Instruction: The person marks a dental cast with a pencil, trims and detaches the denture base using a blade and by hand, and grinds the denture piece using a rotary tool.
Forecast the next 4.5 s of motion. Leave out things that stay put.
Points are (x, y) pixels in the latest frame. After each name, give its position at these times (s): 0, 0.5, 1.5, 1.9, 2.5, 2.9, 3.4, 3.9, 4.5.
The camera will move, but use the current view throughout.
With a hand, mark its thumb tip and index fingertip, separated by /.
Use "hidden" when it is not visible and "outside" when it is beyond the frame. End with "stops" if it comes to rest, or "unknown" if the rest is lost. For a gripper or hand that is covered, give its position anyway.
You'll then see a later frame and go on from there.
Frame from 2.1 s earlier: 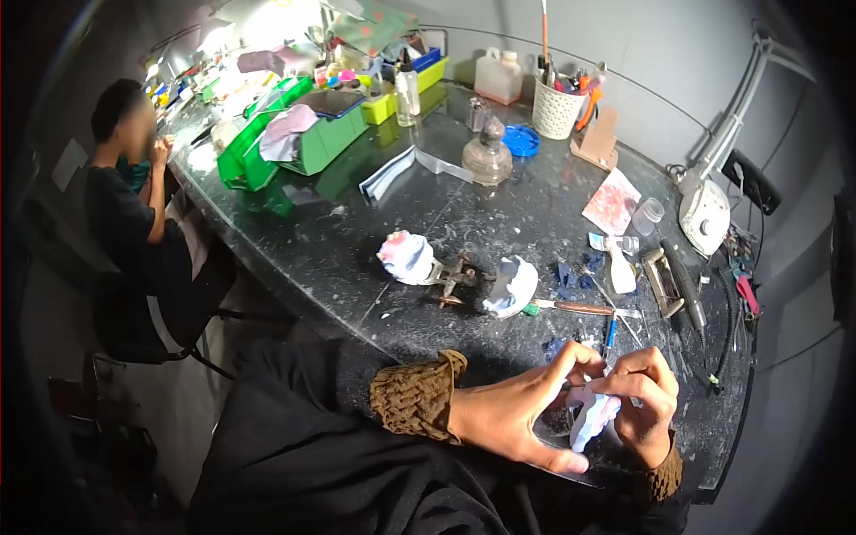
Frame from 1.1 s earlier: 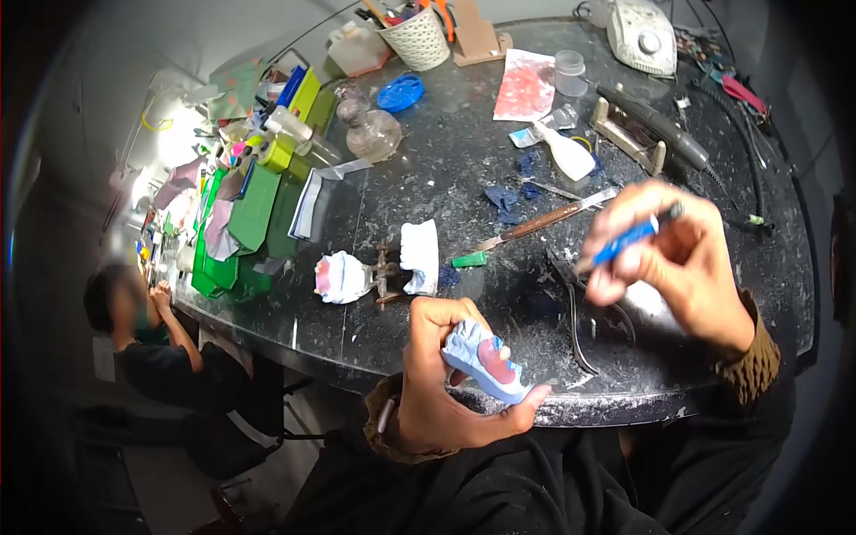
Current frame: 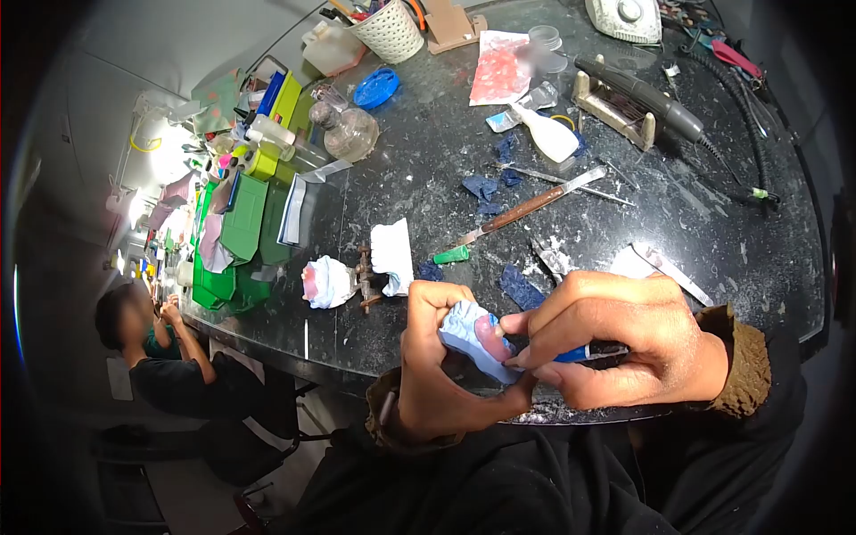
light blue dental cast: (476, 342) (479, 345) (477, 343) (485, 346) (487, 346) (477, 354) (439, 415) (427, 422) (468, 421)
pink denture piece: (491, 338) (491, 341) (501, 337) (509, 339) (513, 341) (488, 357) (442, 415) (435, 422) (475, 423)
short blue pencil: (572, 354) (572, 356) (579, 353) (587, 346) (592, 341) (618, 188) (632, 153) stops
wooden-handled wax knife: (532, 205) (532, 205) (532, 205) (532, 205) (532, 205) (532, 205) (506, 212) (618, 336) (545, 435)
left hand: (530, 375)/(471, 312) (536, 383)/(477, 314) (547, 356)/(467, 319) (540, 354)/(466, 312) (536, 349)/(470, 315) (543, 372)/(466, 325) (500, 434)/(431, 405) (482, 435)/(425, 401) (515, 418)/(498, 404)
right hand: (550, 379)/(541, 354) (555, 382)/(551, 358) (542, 366)/(528, 337) (541, 354)/(531, 330) (544, 350)/(534, 328) (606, 200)/(599, 186) (540, 216)/(530, 205) (564, 366)/(569, 344) (574, 454)/(526, 425)

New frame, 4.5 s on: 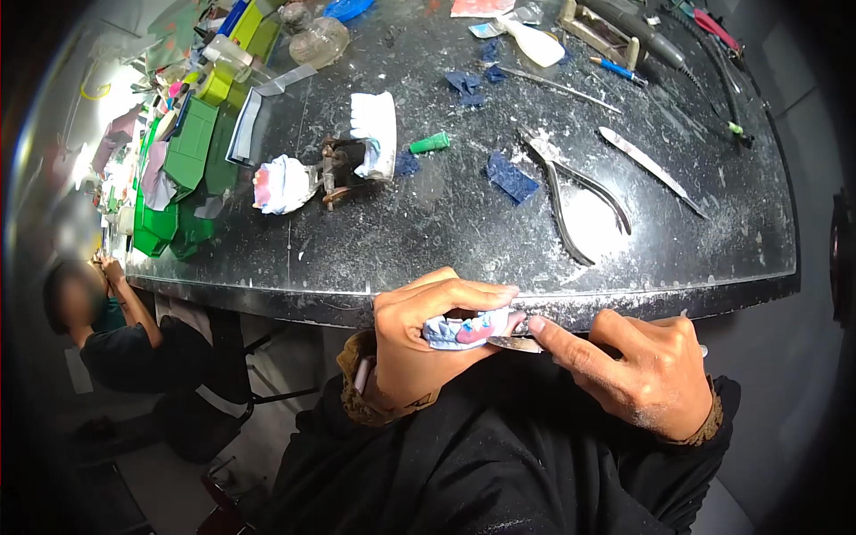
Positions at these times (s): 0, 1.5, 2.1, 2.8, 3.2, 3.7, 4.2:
light blue dental cast: (464, 330) (460, 313) (455, 315) (454, 318) stops
pink denture piece: (473, 332) (474, 309) (468, 315) (465, 320) stops
wooden-handled wax knife: (548, 348) (524, 341) (517, 346) (508, 350) (508, 345) (499, 342) (513, 337)
left hand: (518, 323)/(502, 302) (498, 283)/(481, 280) (493, 292)/(477, 284) (498, 297)/(482, 281) stops
right hand: (592, 360)/(542, 322) (535, 360)/(513, 322) (526, 363)/(508, 328) (514, 364)/(504, 328) (520, 355)/(499, 324) (501, 356)/(495, 318) (535, 348)/(510, 312)

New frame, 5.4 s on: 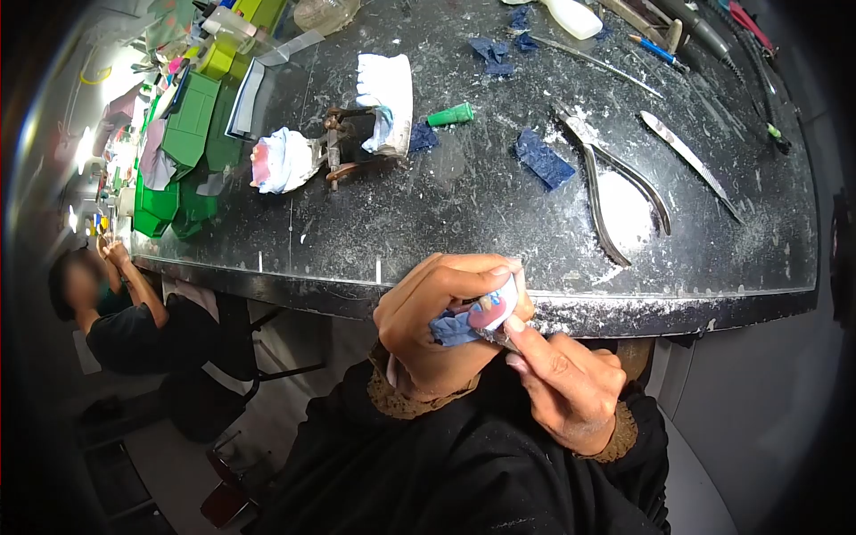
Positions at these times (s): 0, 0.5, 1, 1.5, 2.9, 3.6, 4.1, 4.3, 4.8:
light blue dental cast: (472, 317) (477, 334) (498, 412) (487, 449) (498, 268) (488, 268) (500, 270) (499, 264) (497, 251)
pink denture piece: (487, 312) (497, 331) (524, 416) (579, 415) (618, 388) (746, 236) (742, 239) (739, 236) (677, 266)
wooden-handled wax knife: (516, 348) (643, 172) (684, 184) stops
left hand: (522, 280)/(492, 279) (532, 341)/(501, 302) (537, 408)/(499, 386) (525, 451)/(480, 428) (493, 300)/(483, 277) (464, 316)/(488, 212) (483, 301)/(505, 225) (478, 278)/(509, 243) (484, 292)/(475, 210)
right hand: (511, 364)/(507, 320) (677, 206)/(657, 156) (505, 459)/(509, 408) (589, 422)/(567, 406) (639, 403)/(603, 371) (748, 249)/(746, 212) (742, 239)/(740, 208) (740, 235)/(737, 207) (668, 280)/(685, 243)

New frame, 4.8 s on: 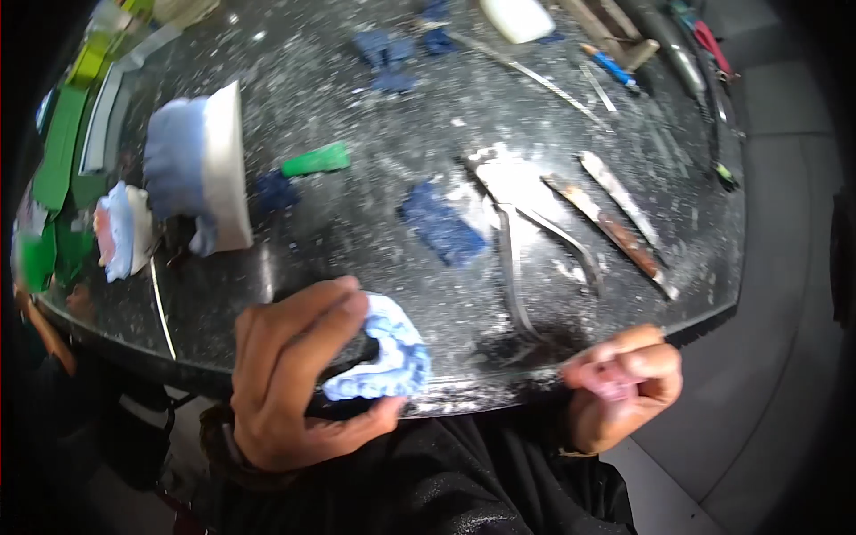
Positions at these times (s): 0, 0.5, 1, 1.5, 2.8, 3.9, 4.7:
light blue dental cast: (388, 354) (415, 380) (470, 391) (412, 342) (356, 286) stops
pink denture piece: (611, 387) (558, 410) (547, 407) (544, 404) (558, 415) (559, 418) (563, 404)
left hand: (377, 387)/(354, 313) (397, 406)/(380, 368) (469, 419)/(446, 421) (398, 374)/(360, 291) (507, 414)/(519, 416) (547, 415)/(559, 407) (516, 414)/(540, 401)
right hand: (599, 404)/(624, 357) (551, 399)/(586, 383) (525, 398)/(559, 379) (524, 403)/(559, 383) (531, 395)/(571, 368) (538, 400)/(573, 366) (539, 408)/(574, 353)

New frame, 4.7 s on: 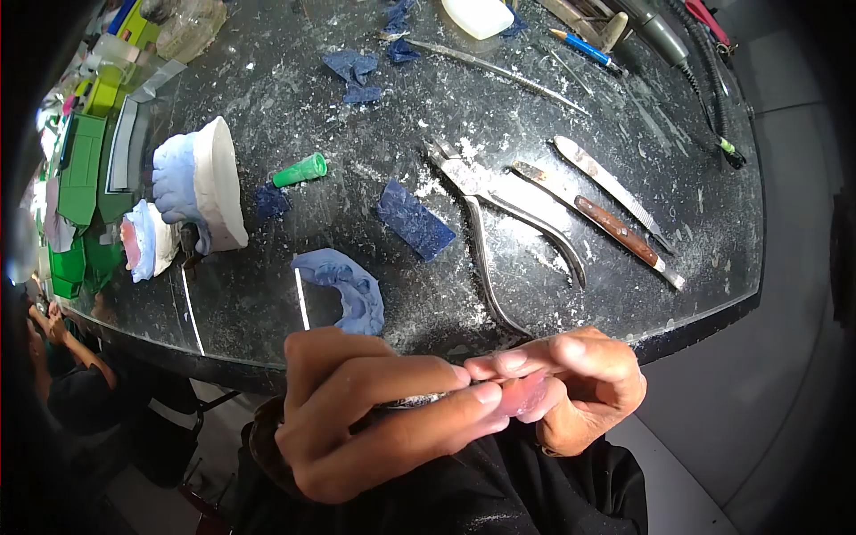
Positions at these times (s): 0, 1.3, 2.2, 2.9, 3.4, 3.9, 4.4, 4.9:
pink denture piece: (526, 396) (511, 415) (483, 494) outside (441, 495) (369, 436) (421, 443) outside
gray rotary handpiece: (653, 27) (653, 27) (653, 27) outside hidden hidden outside hidden
left hand: (487, 406)/(492, 390) (486, 445)/(481, 427) (458, 484)/(481, 470) outside (360, 501)/(332, 465) (346, 444)/(301, 446) (400, 471)/(358, 469) outside/(133, 444)
right hand: (502, 399)/(531, 342) (507, 412)/(530, 400) (501, 482)/(516, 473) outside unknown

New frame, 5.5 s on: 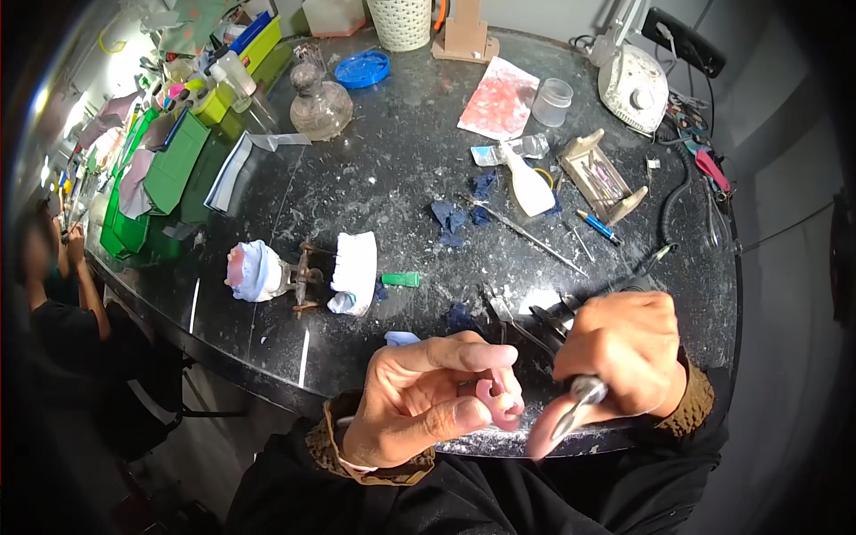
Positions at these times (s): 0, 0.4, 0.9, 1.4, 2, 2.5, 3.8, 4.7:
pink denture piece: (500, 403) (499, 397) (501, 402) (501, 401) (500, 395) (502, 393) (572, 442) (568, 427)
gray rotary handpiece: (602, 368) (588, 350) (584, 354) (582, 351) (595, 345) (617, 387) (617, 406) (609, 401)
left hand: (474, 420)/(507, 343) (488, 413)/(513, 347) (492, 407)/(519, 352) (493, 416)/(523, 364) (492, 407)/(508, 356) (494, 423)/(487, 366) (541, 444)/(543, 440) (536, 442)/(545, 425)
right hand: (525, 430)/(572, 367) (502, 409)/(573, 366) (514, 398)/(565, 365) (548, 389)/(561, 368) (528, 375)/(580, 367) (538, 400)/(522, 366) (532, 448)/(578, 387) (528, 438)/(574, 379)

